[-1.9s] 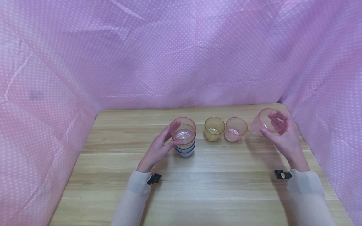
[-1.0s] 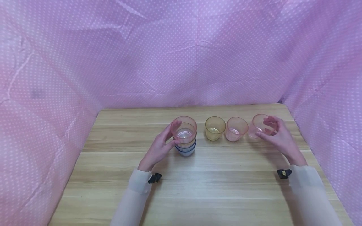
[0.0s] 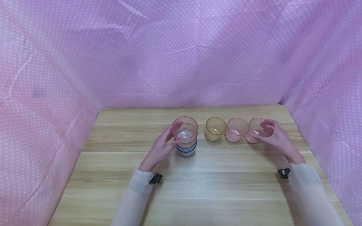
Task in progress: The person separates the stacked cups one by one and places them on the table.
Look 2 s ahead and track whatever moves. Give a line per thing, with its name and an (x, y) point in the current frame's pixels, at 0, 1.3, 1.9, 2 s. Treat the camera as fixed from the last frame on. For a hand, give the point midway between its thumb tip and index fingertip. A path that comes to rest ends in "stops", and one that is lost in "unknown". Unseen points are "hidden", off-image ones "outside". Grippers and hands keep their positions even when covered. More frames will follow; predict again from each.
right hand: (260, 129) (259, 127) (236, 130) (230, 131)

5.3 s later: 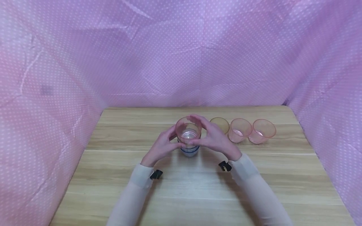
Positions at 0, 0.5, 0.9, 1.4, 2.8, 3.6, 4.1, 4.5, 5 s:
pink translucent cup: (189, 131) (188, 129) (189, 129) (191, 128) (210, 120) (234, 118) (244, 118) (252, 117) (262, 117)
right hand: (188, 130) (187, 129) (188, 129) (190, 128) (210, 120) (233, 118) (245, 116) (253, 115) (264, 115)

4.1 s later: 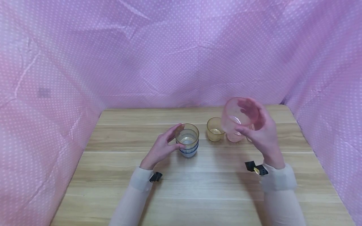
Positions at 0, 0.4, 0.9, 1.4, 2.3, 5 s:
pink translucent cup: (239, 115) (247, 114) (257, 114) (267, 116) (280, 122) hidden
right hand: (240, 113) (248, 112) (259, 112) (269, 112) (285, 120) unknown

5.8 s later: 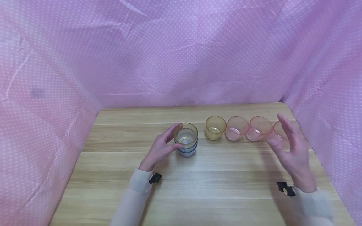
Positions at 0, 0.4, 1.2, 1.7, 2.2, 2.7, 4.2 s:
right hand: (277, 129) (243, 140) (207, 140) (195, 136) (190, 135) (190, 135) (183, 136)

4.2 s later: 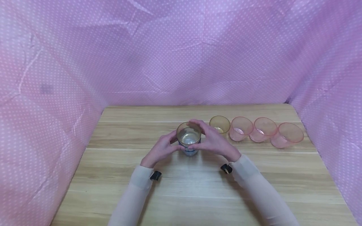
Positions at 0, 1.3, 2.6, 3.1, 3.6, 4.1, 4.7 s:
yellow translucent cup: (189, 135) (194, 128) (225, 128) (236, 129) (249, 131) (262, 132) (274, 137)
right hand: (187, 135) (193, 129) (225, 130) (237, 131) (249, 133) (263, 134) (278, 138)

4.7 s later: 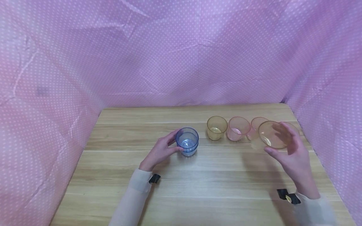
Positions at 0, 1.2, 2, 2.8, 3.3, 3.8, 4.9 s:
yellow translucent cup: (270, 136) (284, 146) (287, 152) stops
right hand: (274, 138) (289, 146) (289, 151) (293, 151) (301, 145) (262, 142) (200, 140)

